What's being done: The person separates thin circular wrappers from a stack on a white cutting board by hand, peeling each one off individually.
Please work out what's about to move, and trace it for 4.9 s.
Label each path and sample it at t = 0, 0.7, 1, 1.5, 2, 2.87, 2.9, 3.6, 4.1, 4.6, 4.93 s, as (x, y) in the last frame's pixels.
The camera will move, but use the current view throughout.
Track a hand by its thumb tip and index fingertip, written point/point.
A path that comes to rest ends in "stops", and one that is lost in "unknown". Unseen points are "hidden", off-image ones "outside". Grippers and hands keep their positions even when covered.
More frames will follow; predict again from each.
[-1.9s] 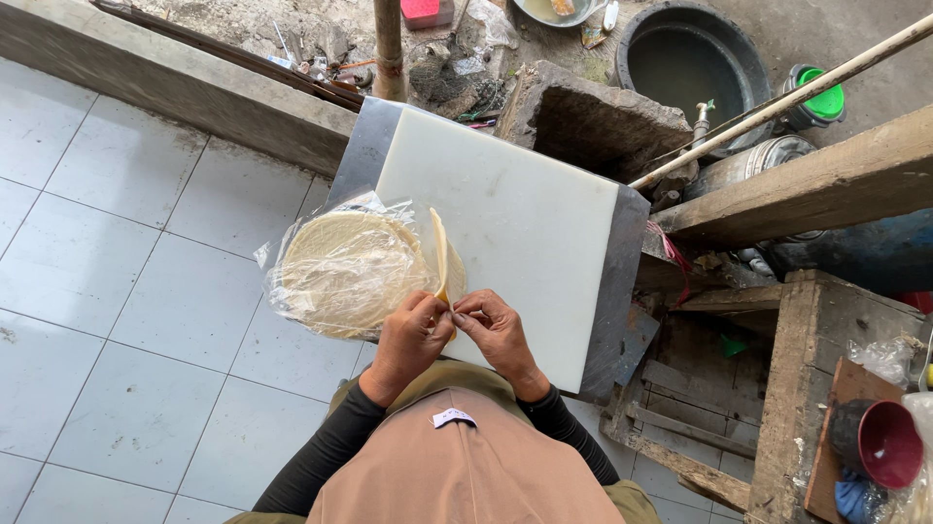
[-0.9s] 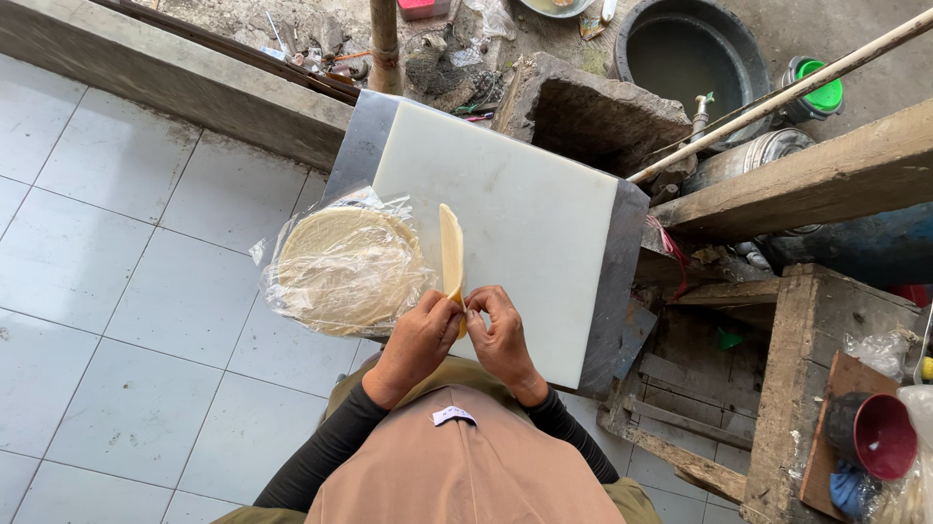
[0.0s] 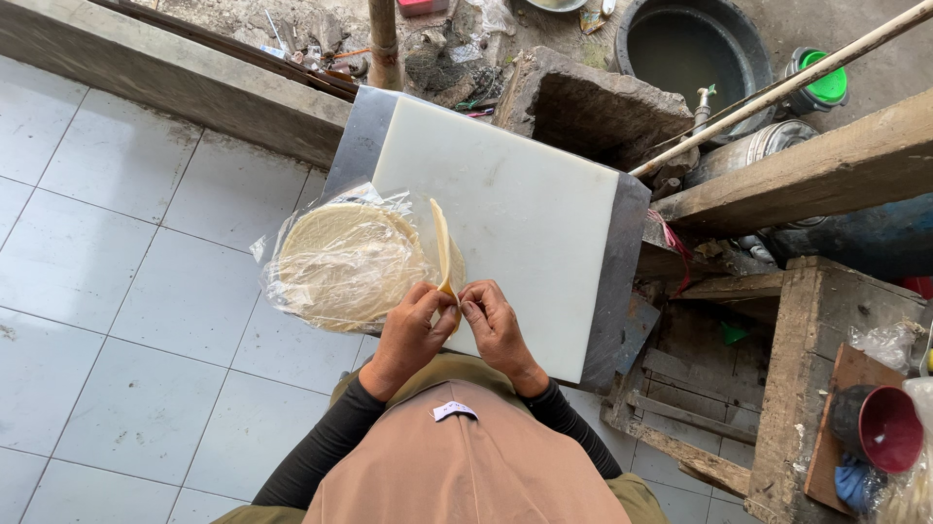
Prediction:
thick bunch of round wrappers: hidden hidden (442, 267) (448, 280) (396, 271) (355, 277) (360, 276) (365, 264) stops
thin bunch of round wrappers: (443, 255) (437, 255) (452, 274) (464, 295) (535, 262) (535, 241) (538, 243) (420, 282) (449, 275) (467, 301) (467, 297)
left hand: (453, 310)/(451, 303) (446, 305)/(440, 291) (446, 307)/(440, 285) (451, 289)/(443, 286) (336, 259)/(335, 263) (320, 276)/(306, 268) (324, 275)/(309, 265) (344, 248)/(403, 240) (403, 274)/(416, 259) (450, 301)/(460, 298) (464, 318)/(463, 314)
right hand: (466, 302)/(463, 305) (452, 315)/(456, 297) (465, 289)/(466, 284) (480, 283)/(482, 282) (596, 251)/(591, 255) (576, 247)/(576, 247) (574, 247)/(573, 247) (453, 337)/(441, 337) (510, 287)/(501, 284) (468, 307)/(470, 294) (478, 318)/(473, 310)

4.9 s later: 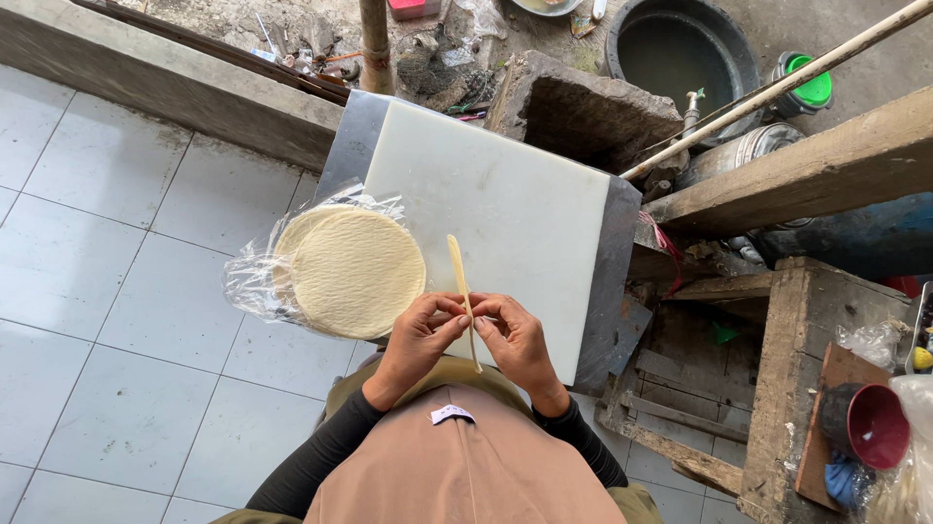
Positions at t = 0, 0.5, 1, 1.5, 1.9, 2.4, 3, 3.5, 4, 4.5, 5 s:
left hand: (462, 319)/(461, 316) (463, 333)/(465, 329) (464, 337)/(467, 330) (464, 337)/(462, 335) (457, 334)/(453, 330) (457, 327)/(454, 325) (455, 328)/(455, 327) (453, 332)/(455, 332) (458, 337)/(455, 336) (453, 335)/(452, 333) (454, 328)/(451, 328)
right hand: (476, 319)/(471, 312) (478, 330)/(474, 329) (478, 333)/(478, 334) (476, 333)/(471, 335) (477, 326)/(470, 331) (469, 325)/(463, 329) (466, 329)/(463, 332) (465, 331)/(463, 326) (469, 333)/(465, 329) (475, 327)/(471, 330) (465, 325)/(463, 325)

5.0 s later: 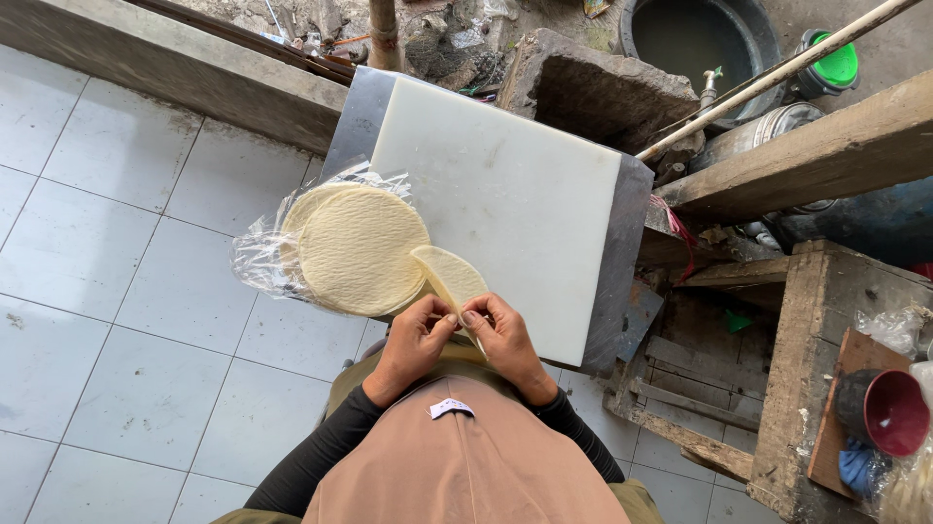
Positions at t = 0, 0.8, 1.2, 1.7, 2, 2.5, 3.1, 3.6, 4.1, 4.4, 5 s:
thin bunch of round wrappers: (453, 287) (456, 292) (451, 276) (413, 240) (394, 255) (387, 255) (379, 268) (370, 262) (370, 259) (372, 259) (420, 254)
thin round wrapper: hidden hidden (477, 280) (477, 244) (476, 246) (463, 247) (489, 249) (554, 225) (496, 196) (517, 213) (522, 206)
left hand: (454, 316)/(451, 317) (448, 306)/(440, 291) (430, 287)/(433, 275) (366, 264)/(368, 260) (345, 266)/(346, 260) (350, 262)/(354, 262) (325, 260)/(327, 258) (318, 262)/(322, 262) (321, 263)/(325, 267) (327, 264)/(330, 265) (396, 266)/(406, 256)
right hand: (466, 314)/(463, 313) (469, 305)/(470, 294) (491, 270)/(486, 270) (519, 234)/(511, 239) (533, 234)/(527, 236) (483, 255)/(491, 252) (534, 224)/(532, 227) (568, 196)/(563, 196) (539, 189)/(540, 180) (561, 214)/(565, 208) (415, 291)/(416, 266)

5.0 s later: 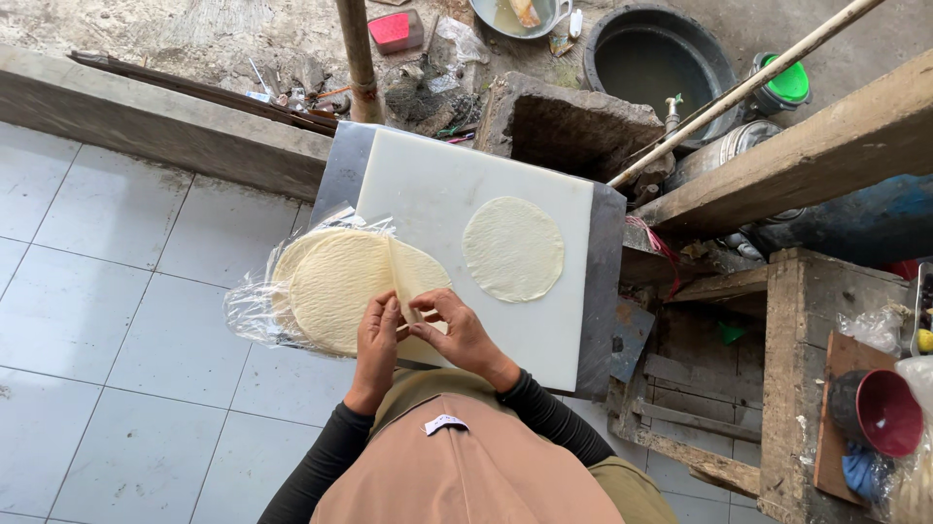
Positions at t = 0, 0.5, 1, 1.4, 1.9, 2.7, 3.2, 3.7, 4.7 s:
thin bunch of round wrappers: (415, 291) (417, 290) (422, 292) (427, 294) (429, 305) (428, 303) (402, 299) (314, 323) (341, 329)
thin round wrapper: hidden hidden hidden hidden hidden (471, 299) (508, 292) (596, 275) (497, 255)
left hand: (393, 304)/(402, 293) (410, 316)/(409, 303) (417, 319)/(415, 316) (423, 324)/(421, 320) (411, 319)/(409, 312) (402, 289)/(409, 293) (342, 292)/(352, 294) (283, 314)/(295, 313) (321, 318)/(332, 321)
right hand: (412, 327)/(412, 303) (426, 323)/(420, 316) (432, 318)/(428, 318) (428, 322)/(436, 323) (430, 318)/(427, 310) (482, 267)/(477, 271) (563, 257)/(556, 259) (599, 243)/(593, 245) (533, 217)/(530, 214)

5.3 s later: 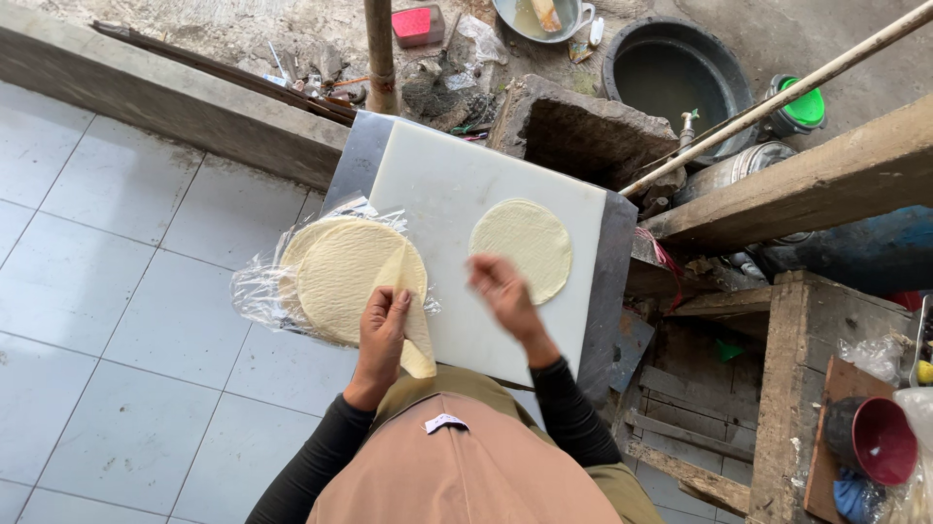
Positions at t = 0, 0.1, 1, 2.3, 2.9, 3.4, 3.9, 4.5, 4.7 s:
thin bunch of round wrappers: (407, 309) (415, 306) (417, 303) (422, 311) (427, 299) (411, 305) (409, 297) (384, 295) (385, 296)
thin round wrapper: hidden hidden hidden (460, 313) (463, 314) (492, 294) (519, 299) (599, 298) (548, 288)
left hand: (403, 292)/(409, 298) (414, 294)/(420, 298) (434, 311)/(437, 314) (435, 305)/(427, 313) (419, 300)/(423, 299) (358, 290)/(364, 289) (350, 284)/(356, 285) (325, 289)/(330, 286) (326, 290)/(331, 286)
right hand: (474, 281)/(471, 263) (443, 319)/(440, 297) (447, 319)/(445, 309) (476, 296)/(474, 293) (469, 282)/(470, 286) (535, 265)/(529, 269) (576, 270)/(570, 276) (606, 265)/(600, 264) (551, 270)/(544, 265)

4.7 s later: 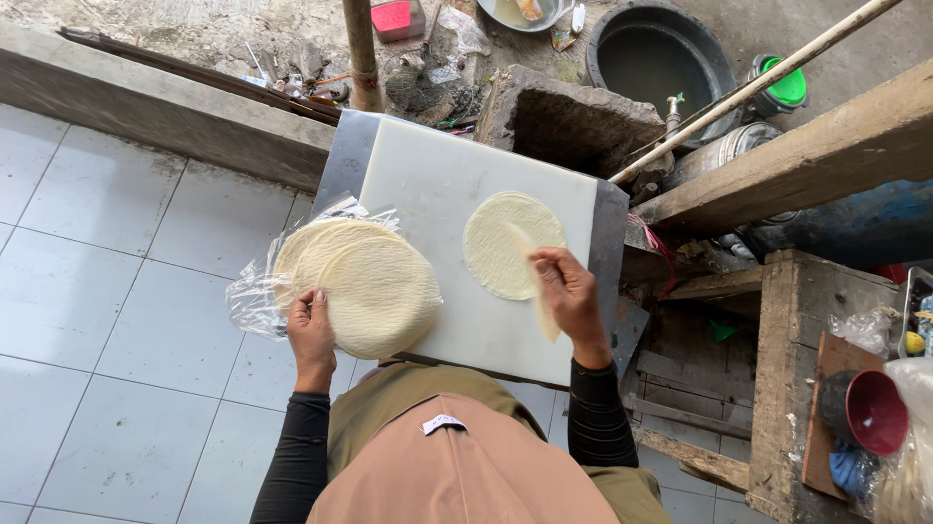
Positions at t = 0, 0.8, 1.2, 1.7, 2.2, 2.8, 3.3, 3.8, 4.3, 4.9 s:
thin bunch of round wrappers: (378, 297) (377, 298) (378, 299) (394, 292) (422, 297) (425, 299) (430, 314) (432, 310) (409, 300) (359, 313)
thin round wrapper: (539, 282) (502, 251) (512, 248) (518, 244) stops
thin round wrapper: hidden hidden hidden hidden hidden hidden hidden (468, 304) (501, 295) (592, 299)
left hand: (318, 294)/(322, 290) (320, 296)/(321, 294) (320, 297)/(325, 296) (342, 295)/(359, 291) (408, 307)/(414, 312) (411, 303)/(420, 309) (404, 298)/(413, 311) (391, 289)/(397, 293) (350, 284)/(359, 288) (292, 290)/(304, 292)
right hand: (542, 264)/(535, 260) (543, 216)/(542, 213) (552, 219)/(555, 210) (439, 294)/(434, 281) (418, 327)/(422, 301) (439, 303)/(437, 300) (455, 287)/(457, 284) (486, 277)/(476, 280) (548, 268)/(538, 274) (648, 264)/(635, 269)

